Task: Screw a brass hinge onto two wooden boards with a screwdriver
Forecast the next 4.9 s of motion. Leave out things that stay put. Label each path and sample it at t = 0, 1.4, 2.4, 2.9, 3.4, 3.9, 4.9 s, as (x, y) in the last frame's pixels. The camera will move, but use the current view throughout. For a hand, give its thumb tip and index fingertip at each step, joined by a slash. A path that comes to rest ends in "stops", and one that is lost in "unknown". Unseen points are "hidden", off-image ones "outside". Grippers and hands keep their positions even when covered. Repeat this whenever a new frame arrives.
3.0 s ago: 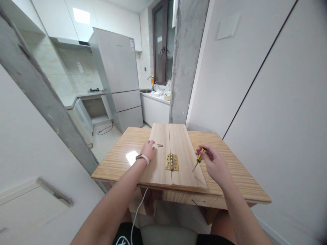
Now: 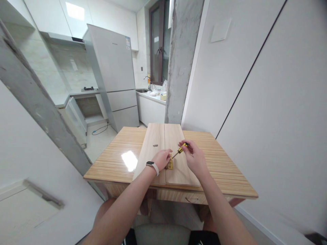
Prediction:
yellow and black screwdriver: (180, 150) (173, 148) stops
left hand: (169, 158)/(173, 153) (168, 172)/(167, 152) stops
right hand: (183, 146)/(181, 143) (177, 146)/(173, 147) (170, 146)/(169, 145) (171, 147)/(170, 146) (172, 147)/(171, 147) (176, 149)/(172, 149) (170, 146)/(172, 146)

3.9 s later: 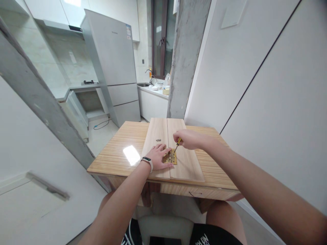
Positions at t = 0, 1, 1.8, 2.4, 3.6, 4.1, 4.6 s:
right hand: (182, 144)/(177, 144) (175, 140)/(177, 141) (178, 142)/(179, 141) (178, 141)/(180, 140) (180, 146)/(179, 145) (179, 144)/(178, 143) (177, 136)/(181, 139)

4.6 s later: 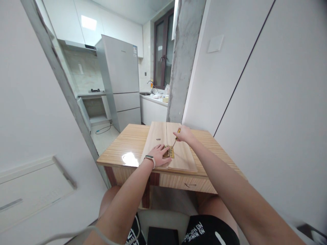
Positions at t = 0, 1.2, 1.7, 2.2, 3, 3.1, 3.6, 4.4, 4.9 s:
right hand: (174, 132)/(176, 135) (178, 138)/(175, 138) (176, 137)/(177, 137) (178, 139)/(176, 139) (178, 139)/(176, 138) (177, 139)/(176, 138) (178, 139)/(176, 138) (176, 139)/(175, 138) (178, 140)/(176, 137)

